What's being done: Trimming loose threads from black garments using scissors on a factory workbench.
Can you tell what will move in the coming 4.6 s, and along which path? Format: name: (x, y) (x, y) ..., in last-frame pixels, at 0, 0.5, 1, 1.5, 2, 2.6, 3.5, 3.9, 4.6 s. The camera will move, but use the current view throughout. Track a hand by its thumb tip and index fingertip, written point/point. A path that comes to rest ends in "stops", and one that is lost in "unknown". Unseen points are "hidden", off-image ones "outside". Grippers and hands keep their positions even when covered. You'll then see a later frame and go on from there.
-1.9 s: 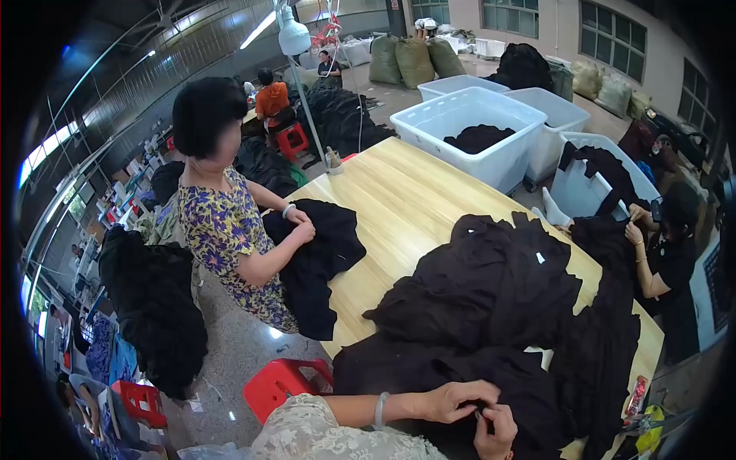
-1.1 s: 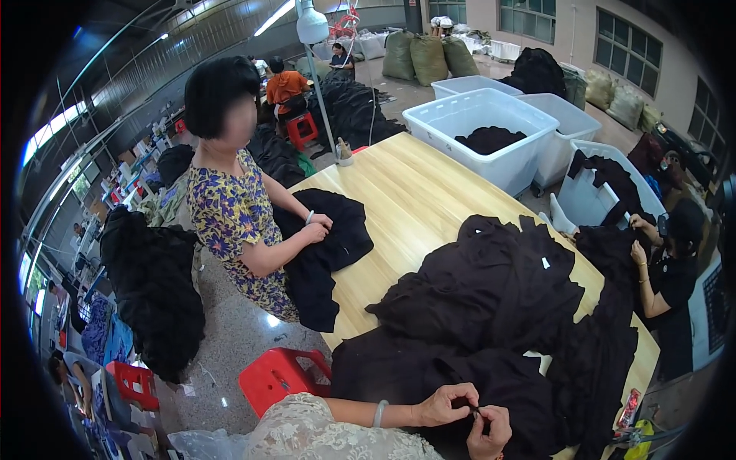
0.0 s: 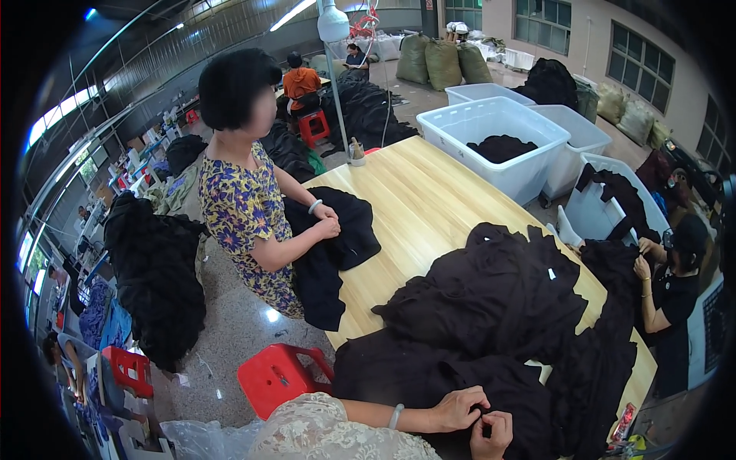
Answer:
black buttoned cardigan: (477, 385) (484, 386) (485, 379) (492, 386) (506, 397) (509, 396) (506, 392) (465, 380) (416, 373)
left hand: (478, 410)/(482, 404) (467, 407)/(473, 403) (480, 402)/(482, 398) (484, 402)/(484, 401) (476, 395)/(474, 396) (482, 395)/(480, 394) (458, 411)/(466, 410) (473, 415)/(475, 412) (480, 403)/(475, 404)
right hand: (483, 417)/(487, 417) (486, 427)/(491, 424) (474, 414)/(487, 398) (488, 413)/(486, 400) (484, 408)/(478, 403) (490, 410)/(489, 405) (479, 411)/(483, 411) (484, 415)/(489, 413) (488, 402)/(488, 401)

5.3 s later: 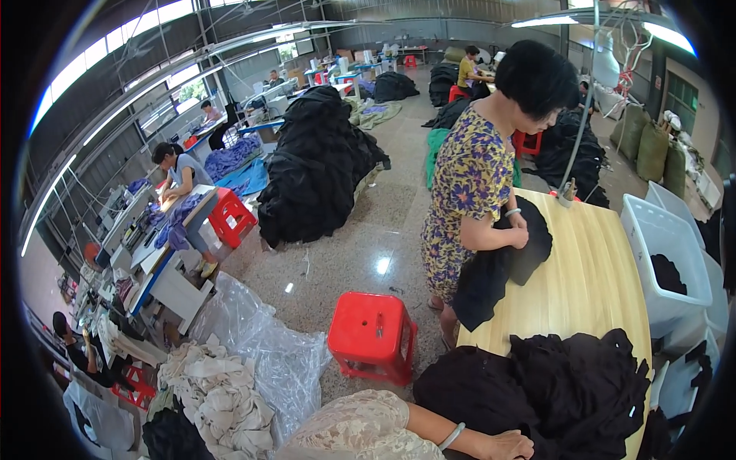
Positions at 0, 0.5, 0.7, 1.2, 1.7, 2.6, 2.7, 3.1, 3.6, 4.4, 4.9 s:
black buttoned cardigan: (495, 408) (492, 403) (489, 403) (489, 404) (491, 405) (489, 406) (487, 406) (509, 445) (523, 448) (562, 432) (569, 374)
left hand: outside outside/(529, 457) (523, 459)/(537, 455) outside outside outside outside (502, 450)/(508, 451) (518, 405)/(523, 404) (599, 430)/(601, 433) (588, 359)/(600, 344)
right hand: outside outside outside outside outside outside outside outside/(506, 458) outside outside (576, 453)/(596, 442)

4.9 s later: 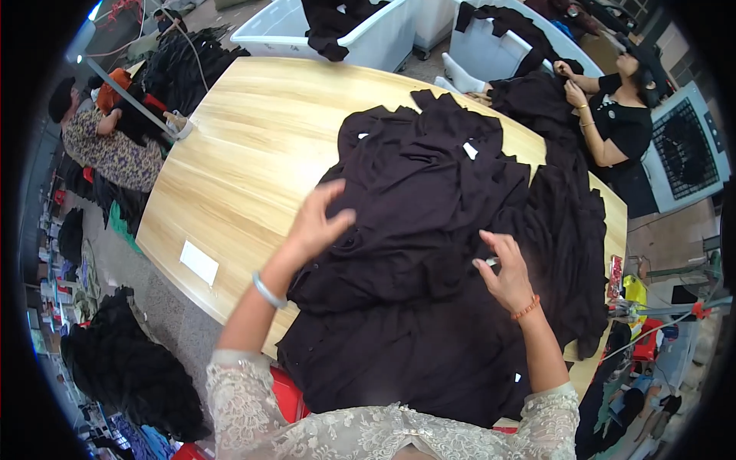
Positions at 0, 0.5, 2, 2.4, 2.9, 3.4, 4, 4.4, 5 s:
black buttoned cardigan: (403, 351) (412, 263) (453, 318) (453, 314) (459, 320) (463, 320) (454, 321) stops
left hand: (345, 212)/(336, 181) (332, 294)/(339, 286) (413, 350)/(418, 343) (411, 343)/(417, 338) (409, 345)/(417, 342) (422, 375)/(429, 353) (429, 374)/(430, 372) (429, 369)/(430, 369) (421, 370)/(430, 367)
right hand: (479, 262)/(482, 232) (498, 225)/(483, 213) (434, 354)/(434, 344) (431, 353)/(435, 347) (419, 363)/(428, 361) (458, 356)/(451, 353) (446, 373)/(445, 369) (443, 377)/(450, 372) (435, 376)/(440, 371)

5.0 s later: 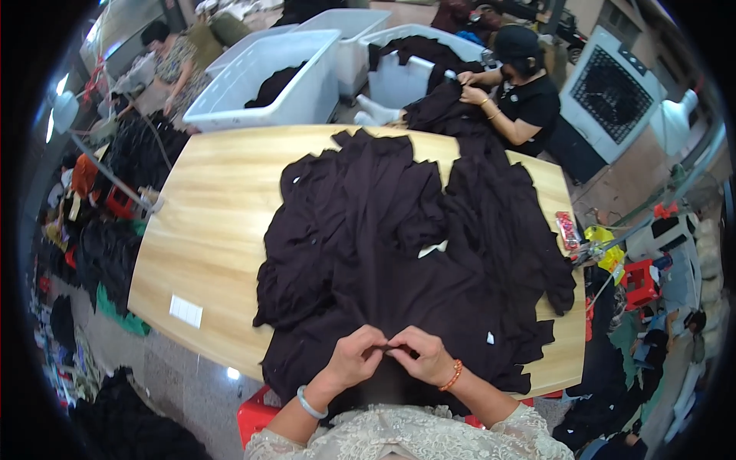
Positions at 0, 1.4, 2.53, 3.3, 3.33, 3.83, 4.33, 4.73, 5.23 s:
black buttoned cardigan: (403, 305) (417, 317) (396, 304) (402, 308) (402, 308) (401, 306) (404, 305) (410, 310) (419, 312)
left hand: (378, 348)/(382, 342) (366, 353)/(372, 346) (367, 335)/(374, 326) (384, 357)/(384, 357) (385, 357)/(384, 358) (383, 356)/(383, 352) (382, 357)/(380, 352) (374, 358)/(371, 355) (364, 356)/(369, 348)
right hand: (392, 351)/(393, 343) (388, 357)/(388, 352) (382, 344)/(388, 344) (407, 332)/(410, 330) (399, 341)/(404, 339) (399, 341)/(395, 342) (396, 350)/(399, 348) (388, 360)/(389, 351) (384, 358)/(389, 349)

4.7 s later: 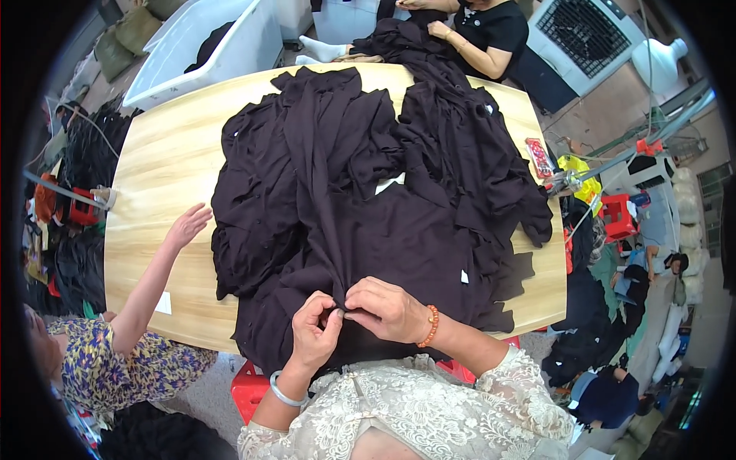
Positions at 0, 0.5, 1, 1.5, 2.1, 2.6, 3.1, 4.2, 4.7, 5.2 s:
black buttoned cardigan: (370, 253) (380, 255) (368, 253) (363, 258) (359, 254) (355, 260) (357, 250) (365, 244) stops
left hand: (339, 311)/(335, 309) (327, 311)/(329, 303) (353, 308)/(356, 301) (337, 297)/(343, 291) (330, 300)/(331, 299) (335, 302)/(330, 294) (351, 298)/(351, 281) (348, 288)/(349, 278) (352, 295)/(349, 288) (339, 301)/(337, 293)
right hand: (353, 313)/(352, 304) (348, 312)/(350, 301) (372, 304)/(375, 300) (374, 301)/(382, 294) (344, 308)/(346, 303) (357, 298)/(358, 294) (365, 284)/(364, 285) (355, 264)/(355, 271) (354, 273)/(353, 280) (359, 279)/(365, 274)

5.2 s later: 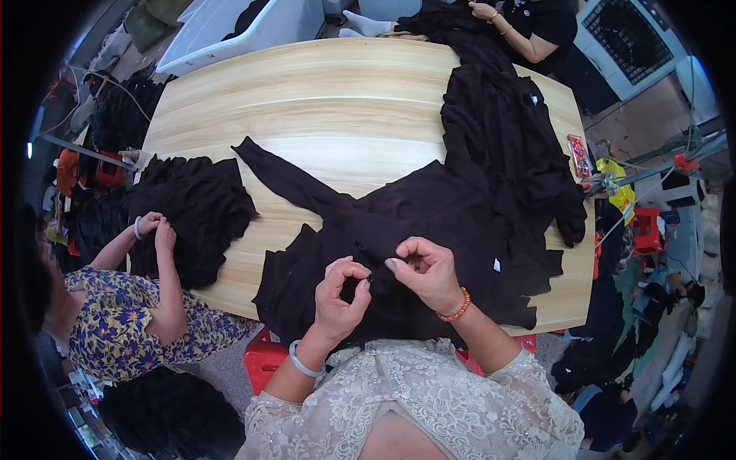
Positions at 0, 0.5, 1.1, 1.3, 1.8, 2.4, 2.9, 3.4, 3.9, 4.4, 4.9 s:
black buttoned cardigan: (397, 230) (400, 229) (418, 230) (416, 231) (376, 248) (369, 237) (370, 228) (361, 232) (374, 231) (375, 235) (381, 239)
left hand: (366, 284)/(364, 276) (368, 287)/(367, 280) (358, 282)/(355, 277) (354, 281)/(355, 257) (376, 286)/(375, 281) (298, 275)/(286, 266) (280, 257)/(270, 250) (276, 267)/(257, 259) (316, 251)/(292, 227) (316, 251)/(309, 235) (326, 261)/(322, 244)
right hand: (390, 263)/(396, 259) (383, 279)/(385, 278) (372, 287)/(377, 282) (370, 289)/(372, 283) (390, 279)/(385, 277) (391, 273)/(383, 233) (448, 222)/(447, 209) (461, 233)/(459, 218) (450, 244)/(449, 235) (438, 260)/(439, 255) (439, 261)/(439, 250)

